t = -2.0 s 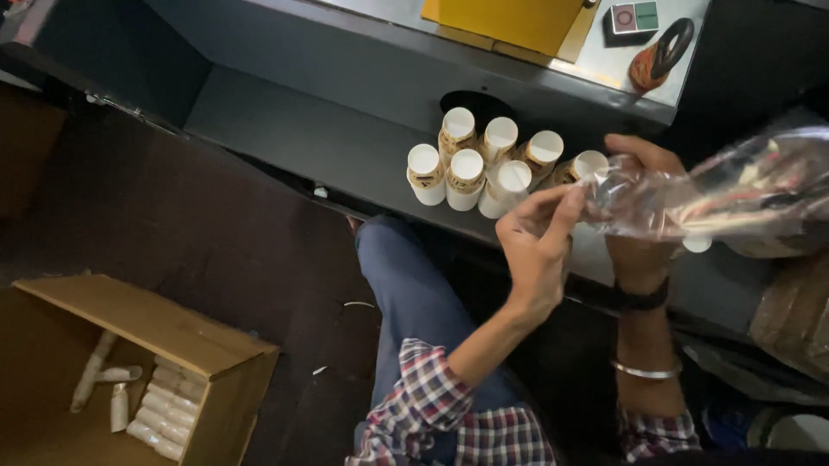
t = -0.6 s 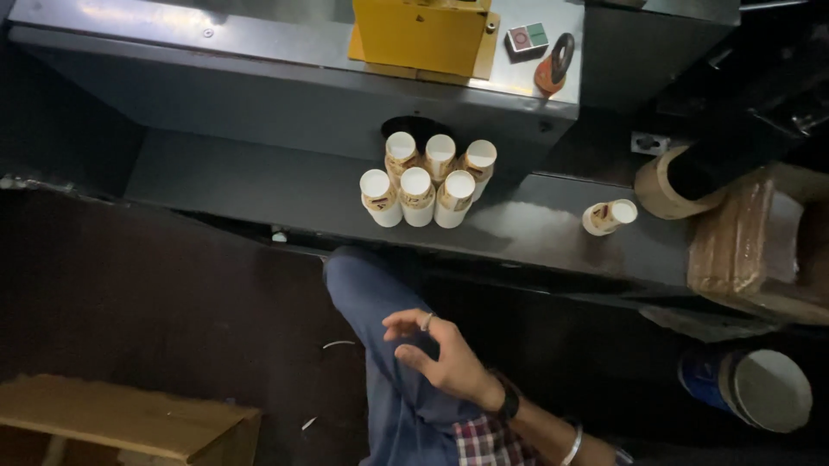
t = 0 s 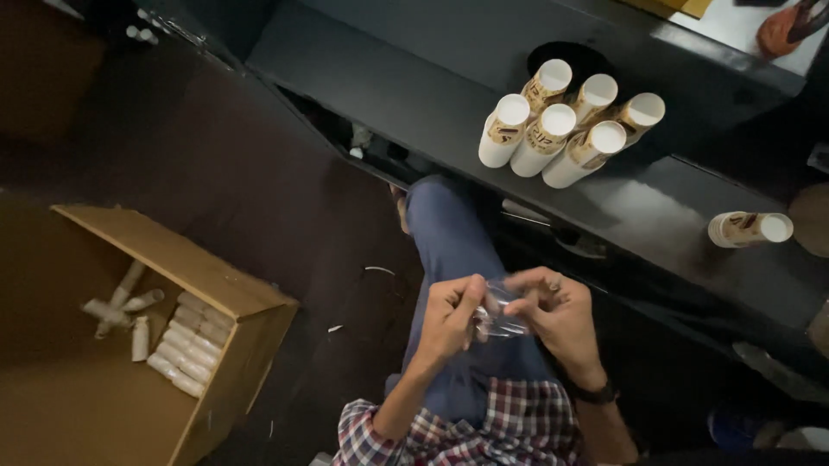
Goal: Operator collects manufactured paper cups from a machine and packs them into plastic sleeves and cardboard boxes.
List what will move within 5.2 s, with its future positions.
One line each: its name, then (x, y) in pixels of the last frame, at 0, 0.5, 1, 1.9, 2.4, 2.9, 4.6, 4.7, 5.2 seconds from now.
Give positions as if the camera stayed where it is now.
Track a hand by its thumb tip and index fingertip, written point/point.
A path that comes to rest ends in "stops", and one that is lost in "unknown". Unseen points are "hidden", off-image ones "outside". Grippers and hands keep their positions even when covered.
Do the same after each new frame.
printed paper cup stack: (584, 154) (584, 154) (584, 154) (522, 288) (499, 372) hidden hidden hidden hidden
clear plastic sleeve: (499, 315) (449, 296) (508, 355) (518, 290) (497, 350) hidden hidden hidden hidden
left hand: (484, 285)/(494, 306) (512, 296)/(519, 284) (519, 343)/(517, 327) (546, 253)/(549, 254) (480, 342)/(472, 346) (351, 331)/(358, 313) outside outside outside
right hand: (509, 299)/(511, 294) (535, 275)/(520, 269) (514, 348)/(516, 351) (580, 249)/(571, 256) (580, 270)/(556, 259) (607, 275)/(614, 247) (645, 217)/(640, 222) (648, 209)/(641, 213) (641, 208)/(636, 210)

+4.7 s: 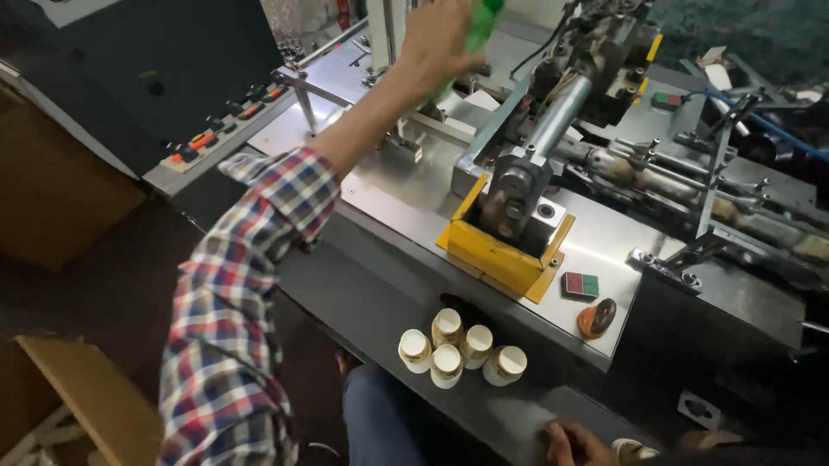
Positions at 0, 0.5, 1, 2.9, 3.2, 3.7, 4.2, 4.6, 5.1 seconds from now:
green plastic bottle: (477, 28) (401, 78) (400, 73) (483, 70) (483, 70) (483, 70) hidden hidden hidden
left hand: (481, 50)/(464, 29) (450, 70)/(451, 64) (450, 68)/(448, 60) (418, 110)/(402, 80) outside outside outside (303, 449)/(345, 396) outside
right hand: (557, 424)/(554, 426) (552, 422)/(550, 422) (550, 420)/(549, 424) (530, 427)/(527, 425) outside/(640, 445) unknown

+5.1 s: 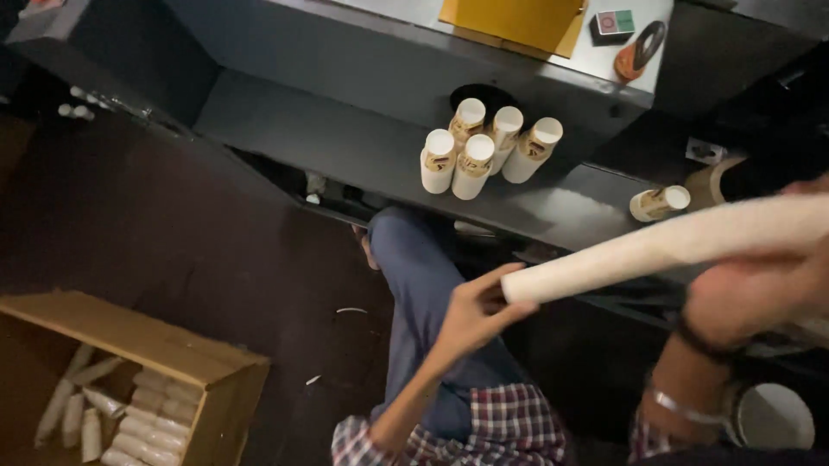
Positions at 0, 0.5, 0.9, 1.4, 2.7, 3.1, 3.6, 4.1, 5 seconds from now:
long paper cup stack: (667, 246) (646, 134) (626, 149) (616, 148) hidden hidden hidden hidden hidden
printed paper cup stack: hidden hidden hidden hidden (587, 191) (532, 205) (500, 180) stops
printed paper cup stack: hidden hidden hidden hidden (702, 188) (645, 207) (539, 203) (545, 195) (528, 199)
left hand: (526, 302)/(519, 263) (554, 228)/(538, 186) (566, 197)/(540, 171) (554, 194)/(529, 172) (594, 219)/(549, 192) (537, 219)/(508, 201) (501, 214)/(476, 201) (543, 219)/(508, 194) (520, 260)/(515, 247)
right hand: (822, 232)/(821, 189) (570, 181)/(611, 154) (555, 182)/(589, 146) (582, 165)/(627, 124) (680, 199)/(715, 190) (607, 224)/(647, 208) (523, 216)/(553, 185) (523, 205)/(552, 173) (742, 237)/(780, 224)

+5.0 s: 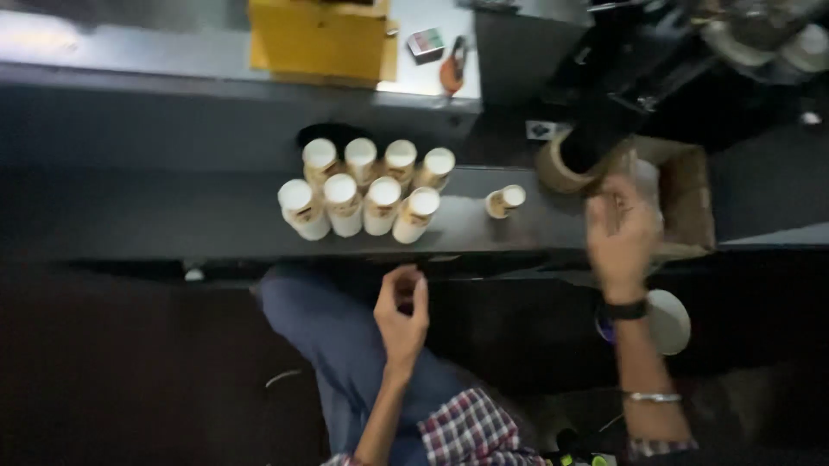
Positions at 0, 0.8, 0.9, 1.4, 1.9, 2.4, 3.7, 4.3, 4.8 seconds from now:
bunch of clear plastic sleeves: hidden hidden hidden hidden hidden (675, 181) (405, 354) (404, 375) (365, 336)
left hand: (422, 280)/(414, 268) (437, 294)/(434, 285) (435, 295)/(433, 286) (437, 295)/(434, 287) (438, 298)/(435, 289) (440, 298)/(436, 288) (404, 339)/(410, 339) (420, 357)/(420, 350) (398, 330)/(401, 319)
right hand: (591, 200)/(614, 180) (644, 192)/(643, 195) (645, 192)/(644, 194) (632, 194)/(633, 194) (634, 197)/(635, 195) (679, 193)/(673, 183) (425, 307)/(417, 291) (432, 300)/(431, 307) (404, 324)/(385, 305)

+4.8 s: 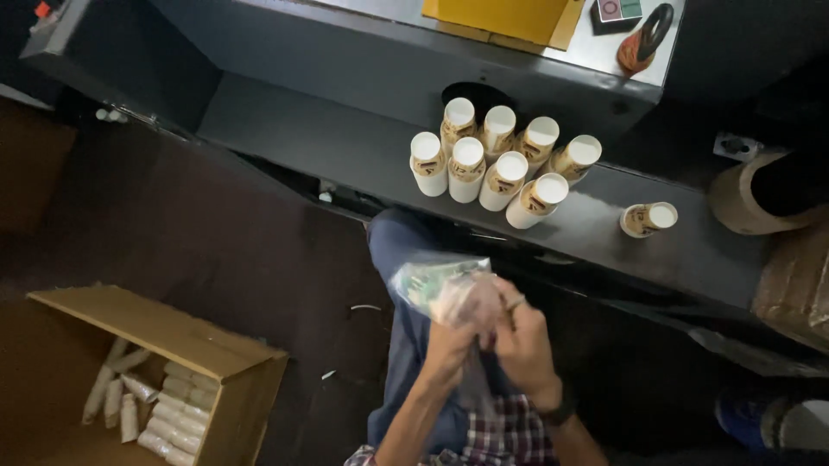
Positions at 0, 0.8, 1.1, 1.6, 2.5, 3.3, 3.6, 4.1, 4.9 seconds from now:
printed paper cup stack: (536, 201) (536, 201) (536, 201) (490, 309) (453, 388) (79, 336) stops
bunch of clear plastic sleeves: (451, 300) (458, 396) (487, 271) (495, 298) (387, 406) (430, 330) (437, 344) (453, 337) (442, 404)
clear plastic sleeve: hidden hidden (547, 230) (509, 301) (467, 373) (79, 336) stops
left hand: (484, 308)/(491, 299) (483, 372)/(489, 364) (528, 230)/(536, 228) (506, 267)/(515, 268) (413, 365)/(420, 351) (441, 334)/(416, 293) (448, 315)/(456, 326) (467, 311)/(474, 302) (469, 362)/(479, 355)
right hand: (493, 304)/(480, 279) (500, 374)/(491, 369) (576, 202)/(579, 202) (534, 266)/(531, 270) (428, 344)/(417, 332) (430, 330)/(433, 323) (476, 318)/(472, 309) (476, 300)/(462, 287) (486, 366)/(475, 357)

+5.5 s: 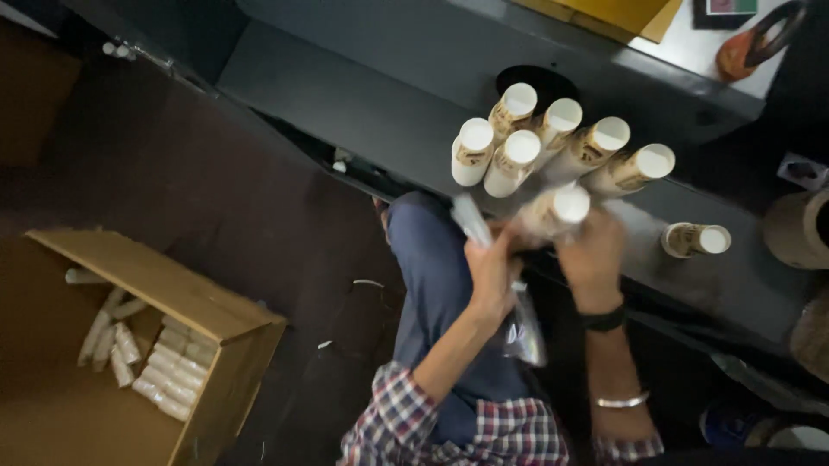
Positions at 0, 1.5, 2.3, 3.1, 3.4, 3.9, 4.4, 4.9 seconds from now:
printed paper cup stack: (512, 163) (512, 163) (512, 163) (512, 163) (512, 163) (512, 163) (518, 262) (449, 393)
bunch of clear plastic sleeves: (505, 291) (340, 361) (462, 352) (419, 358) (447, 384) (477, 225) (479, 257) (429, 340)
clear plastic sleeve: hidden hidden hidden hidden hidden (515, 186) (515, 265) (458, 369)
left hand: (516, 221)/(514, 223) (350, 340)/(322, 322) (496, 337)/(486, 314) (475, 330)/(478, 333) (477, 348)/(484, 344) (502, 187)/(506, 178) (502, 244)/(509, 238) (449, 355)/(452, 345)
right hand: (565, 216)/(569, 203) (428, 345)/(421, 323) (502, 319)/(504, 327) (518, 305)/(496, 316) (478, 365)/(467, 363) (556, 153)/(557, 146) (550, 226)/(546, 221) (475, 342)/(463, 356)

